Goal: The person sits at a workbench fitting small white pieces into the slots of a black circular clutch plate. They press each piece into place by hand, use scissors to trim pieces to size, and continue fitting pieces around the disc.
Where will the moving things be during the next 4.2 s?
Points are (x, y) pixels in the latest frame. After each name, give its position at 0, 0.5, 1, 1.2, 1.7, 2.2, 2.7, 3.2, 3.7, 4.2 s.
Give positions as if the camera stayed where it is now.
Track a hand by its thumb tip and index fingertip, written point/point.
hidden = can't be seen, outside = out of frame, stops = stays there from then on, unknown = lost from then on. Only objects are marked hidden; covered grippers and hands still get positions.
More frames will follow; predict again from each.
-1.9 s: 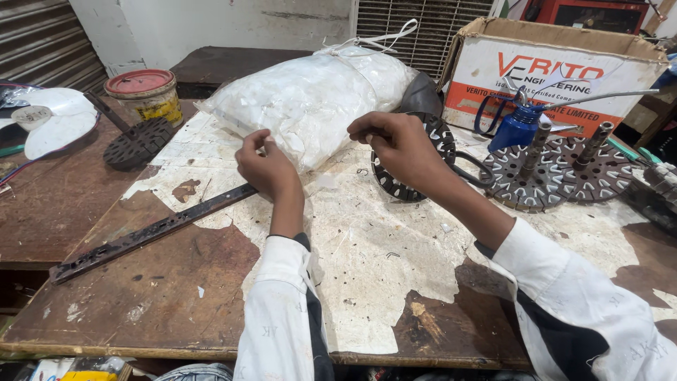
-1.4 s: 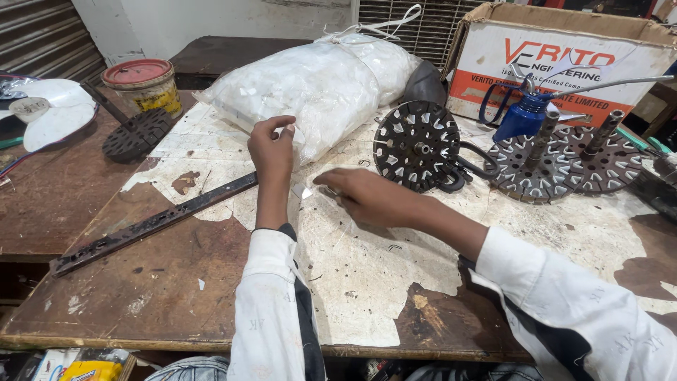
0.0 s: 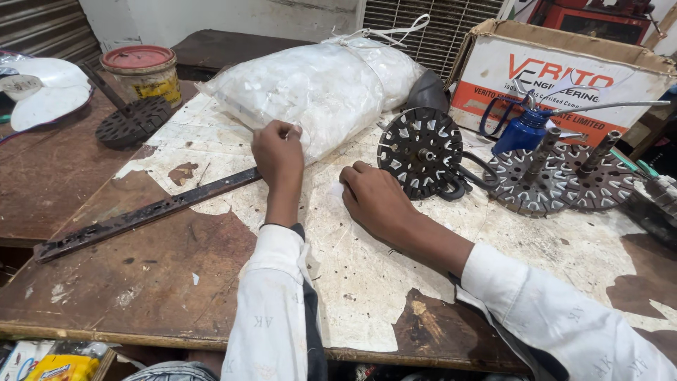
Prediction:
small white insulation piece: (337, 190) (355, 158) (373, 124) (377, 119) (385, 113) (387, 117) (386, 118) (384, 123) (389, 148) hidden
black slotted disc with shaft: (420, 153) (420, 153) (420, 153) (420, 153) (420, 153) (420, 153) (420, 153) (420, 153) (416, 156) (403, 160)
left hand: (297, 129)/(293, 133) (314, 109)/(311, 103) (374, 130)/(377, 114) (374, 128)/(373, 110) (382, 119)/(384, 115) (383, 119)/(384, 120) (382, 116)/(379, 116) (379, 128)/(384, 122) (390, 156)/(388, 158) (380, 124)/(388, 128)
right hand: (346, 188)/(348, 183) (350, 154)/(350, 137) (379, 135)/(379, 126) (386, 131)/(386, 118) (396, 118)/(392, 106) (392, 122)/(395, 117) (389, 136)/(382, 102) (392, 133)/(390, 120) (401, 154)/(396, 145) (398, 143)/(399, 135)

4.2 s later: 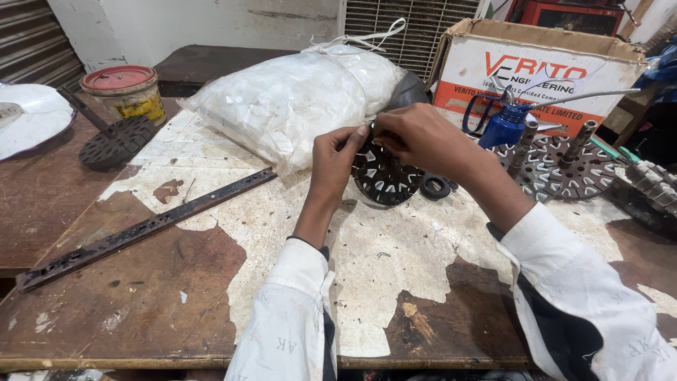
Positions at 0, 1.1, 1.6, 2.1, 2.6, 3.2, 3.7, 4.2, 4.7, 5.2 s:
small white insulation piece: hidden hidden hidden (380, 119) (373, 119) (369, 124) (373, 119) (376, 122) (369, 119) (353, 116)
left hand: (364, 128)/(373, 131) (371, 131)/(380, 124) (379, 132)/(381, 120) (375, 124)/(380, 115) (364, 118)/(372, 117) (364, 118)/(369, 123) (370, 118)/(373, 125) (371, 115)/(380, 118) (369, 120)/(373, 116) (357, 117)/(364, 116)
right hand: (384, 145)/(384, 137) (393, 135)/(397, 132) (396, 134)/(398, 131) (385, 127)/(386, 116) (371, 130)/(380, 126) (371, 133)/(372, 124) (376, 126)/(377, 125) (393, 125)/(391, 120) (399, 130)/(402, 119) (437, 182)/(450, 163)

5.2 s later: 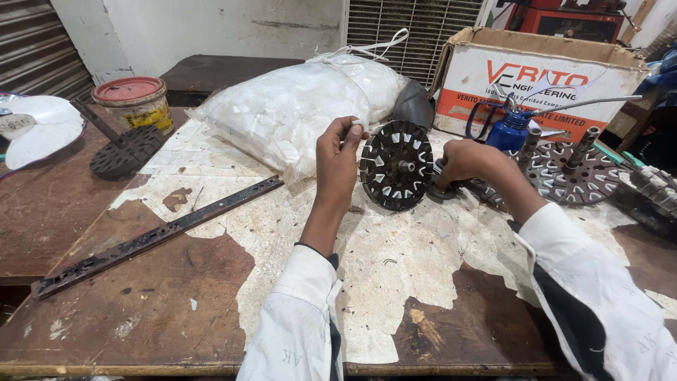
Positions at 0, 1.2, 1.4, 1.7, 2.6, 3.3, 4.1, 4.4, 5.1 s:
small white insulation piece: (358, 124) (333, 115) (328, 116) (334, 115) (332, 117) (349, 116) (368, 114) (374, 117) (375, 115)
large black-handled scissors: (445, 180) (380, 137) (384, 141) (380, 136) (380, 137) (381, 136) (444, 186) stops
left hand: (362, 124)/(368, 123) (331, 119)/(334, 117) (327, 119)/(330, 115) (333, 117)/(338, 118) (332, 119)/(333, 119) (340, 123)/(342, 122) (369, 117)/(370, 112) (373, 119)/(376, 112) (376, 120)/(378, 119)
right hand: (442, 187)/(454, 169) (403, 188)/(390, 141) (409, 190)/(400, 145) (421, 174)/(395, 151) (404, 181)/(391, 157) (394, 177)/(385, 157) (436, 150)/(434, 131) (377, 132)/(373, 118) (385, 125)/(381, 113)

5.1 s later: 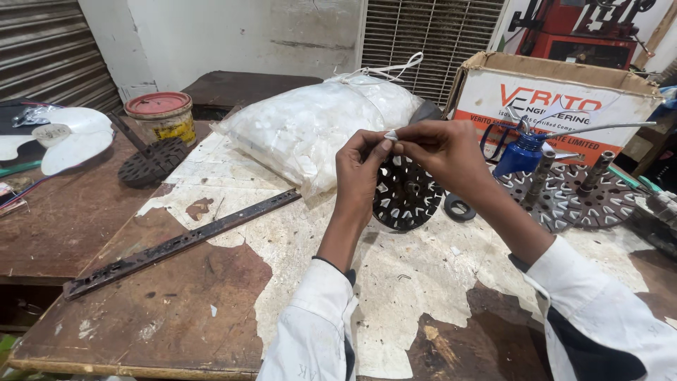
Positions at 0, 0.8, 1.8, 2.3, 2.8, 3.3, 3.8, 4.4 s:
left hand: (391, 140)/(393, 139) (384, 151)/(381, 167) (391, 154)/(397, 166) (394, 157)/(398, 167) (389, 153)/(394, 162) (379, 154)/(384, 160) (409, 164)/(392, 159) (393, 163)/(382, 165)
right hand: (400, 145)/(396, 134) (403, 172)/(403, 164) (408, 165)/(406, 158) (405, 164)/(410, 160) (408, 162)/(404, 155) (397, 165)/(400, 155) (406, 182)/(406, 146) (399, 184)/(403, 150)

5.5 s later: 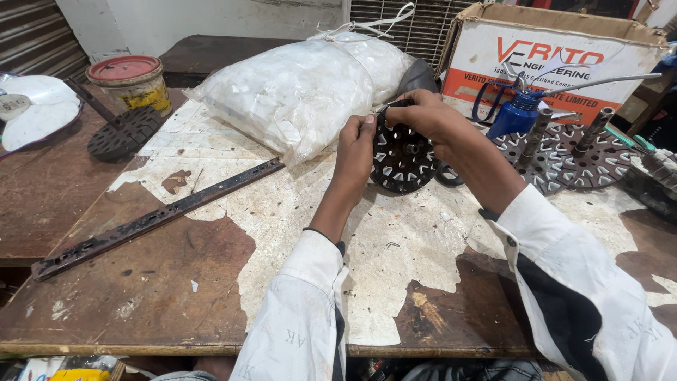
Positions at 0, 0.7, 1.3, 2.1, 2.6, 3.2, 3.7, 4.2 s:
large black-handled scissors: (450, 169) (450, 169) (460, 162) (467, 115) (518, 125) (514, 129) (513, 101) (503, 84)
left hand: (370, 115)/(380, 128) (381, 115)/(377, 137) (362, 109)/(360, 129) (363, 107)/(375, 120) (360, 108)/(374, 111) (369, 110)/(380, 107) (371, 110)/(380, 105) (371, 108)/(379, 101)
right hand: (386, 118)/(394, 109) (426, 83)/(423, 99) (435, 141)/(443, 131) (423, 90)/(407, 76) (424, 117)/(432, 114) (417, 123)/(425, 122) (433, 109)/(430, 114) (428, 103)/(435, 119)

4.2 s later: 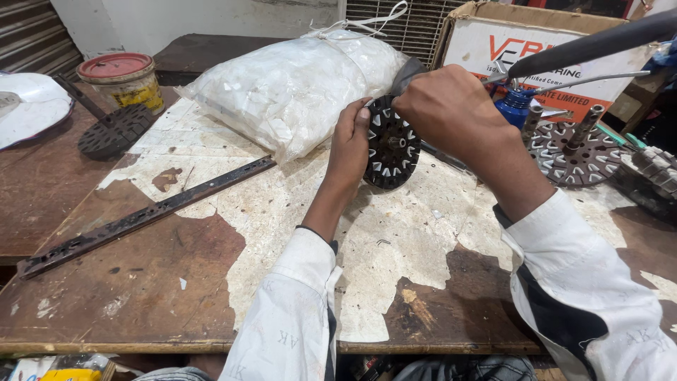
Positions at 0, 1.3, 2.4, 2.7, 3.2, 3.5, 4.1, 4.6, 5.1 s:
large black-handled scissors: (493, 81) (445, 182) (481, 169) (477, 139) (500, 126) (493, 131) (490, 105) (488, 102) (490, 114)
right hand: (420, 101)/(428, 116) (428, 128)/(419, 119) (442, 142)/(440, 140) (446, 116)/(450, 120) (430, 114)/(432, 123) (414, 120)/(422, 133) (407, 112)/(411, 114) (419, 116)/(418, 120) (424, 121)/(421, 125)

